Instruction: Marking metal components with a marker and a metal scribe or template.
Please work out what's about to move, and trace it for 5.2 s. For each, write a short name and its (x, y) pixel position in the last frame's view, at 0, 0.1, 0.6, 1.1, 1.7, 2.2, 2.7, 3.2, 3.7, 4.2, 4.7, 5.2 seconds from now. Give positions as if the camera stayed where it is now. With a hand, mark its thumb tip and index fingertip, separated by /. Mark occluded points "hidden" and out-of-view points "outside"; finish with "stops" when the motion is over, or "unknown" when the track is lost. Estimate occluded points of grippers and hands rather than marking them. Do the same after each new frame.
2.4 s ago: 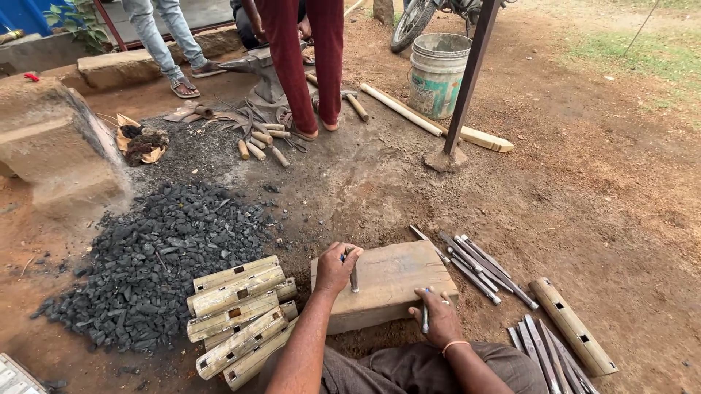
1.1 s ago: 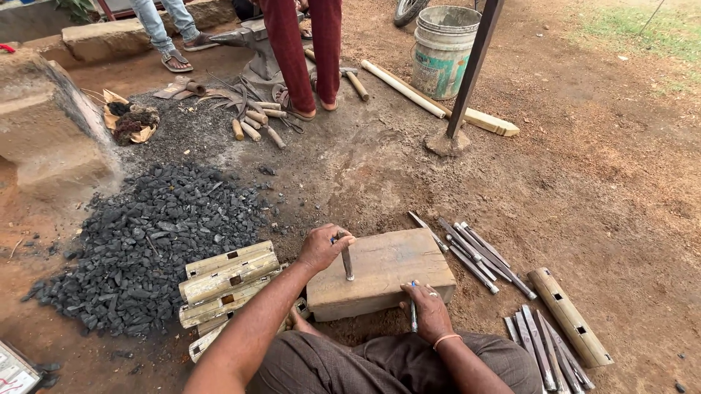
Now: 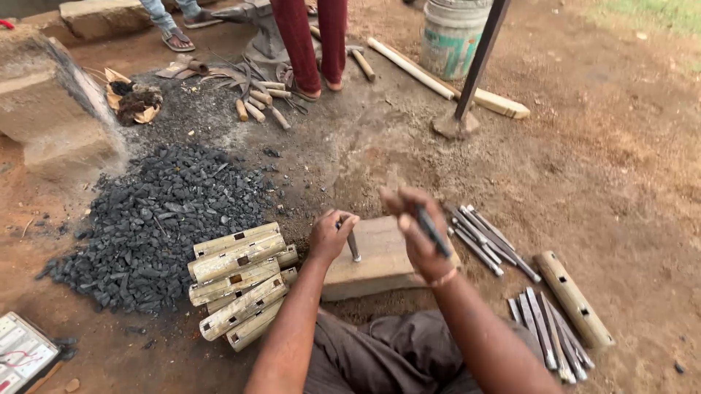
metal chisel: (352, 241) (353, 240) (354, 245) (353, 247) (352, 244) (355, 246) (356, 243) (341, 253) (335, 248) (347, 248) (348, 237) (346, 247)
black marker with blue tip: (430, 230) (435, 200) hidden hidden (404, 104) (436, 85) (471, 64) (507, 42) (488, 127) (431, 287) (429, 288) (485, 269)
left hand: (356, 220)/(351, 222) (359, 221)/(354, 222) (359, 218)/(353, 219) (363, 221)/(356, 222) (363, 221)/(356, 221) (361, 216)/(354, 219) (367, 219)/(358, 222) (346, 241)/(340, 236) (334, 237)/(331, 232) (352, 239)/(347, 236) (356, 227)/(350, 226) (353, 234)/(346, 233)
right hand: (402, 223)/(402, 195) (408, 190)/(403, 159) outside/(693, 167) outside (385, 88)/(366, 65) unknown

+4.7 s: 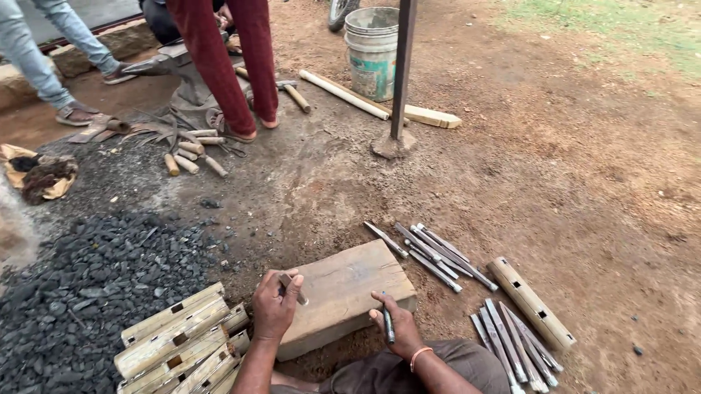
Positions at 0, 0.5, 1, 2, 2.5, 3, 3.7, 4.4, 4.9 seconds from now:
metal chisel: (294, 289) (296, 296) (295, 293) (289, 294) (291, 294) (290, 291) (294, 286) (286, 296) (274, 299)
black marker with blue tip: (388, 322) (436, 294) (427, 314) (551, 309) (692, 304) (387, 317) (480, 131) (426, 301) (400, 312)
left hand: (300, 277)/(296, 275) (301, 282)/(294, 281) (298, 280)/(293, 278) (292, 281)/(286, 280) (294, 281)/(289, 280) (295, 278)/(288, 278) (304, 279)/(297, 277) (290, 287)/(283, 283) (268, 289)/(268, 283)
right hand: (371, 313)/(374, 293) (422, 278)/(430, 260) (410, 300)/(421, 281) unknown

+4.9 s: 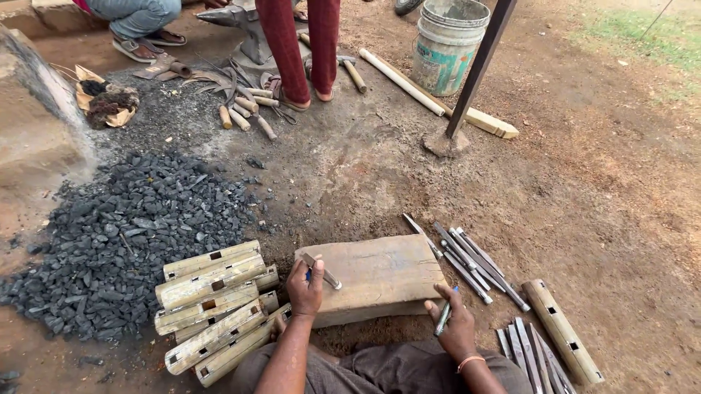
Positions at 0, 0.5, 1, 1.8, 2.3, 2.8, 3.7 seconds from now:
metal chisel: (322, 271) (321, 273) (326, 278) (339, 264) (401, 268) (334, 259) (349, 287)
black marker with blue tip: (446, 312) (494, 184) (531, 225) (418, 333) (646, 295) (644, 341) (450, 346)
left hand: (320, 261)/(318, 255) (320, 263)/(317, 258) (325, 264)/(320, 258) (346, 256)/(340, 259) (419, 260)/(412, 253) (346, 254)/(336, 255) (343, 263)/(350, 271)
right hand: (427, 300)/(439, 283) (471, 163)/(523, 135) (494, 198)/(558, 172) (386, 343)/(394, 306) (691, 323)/(635, 233) (635, 316)/(648, 273) (434, 333)/(437, 306)

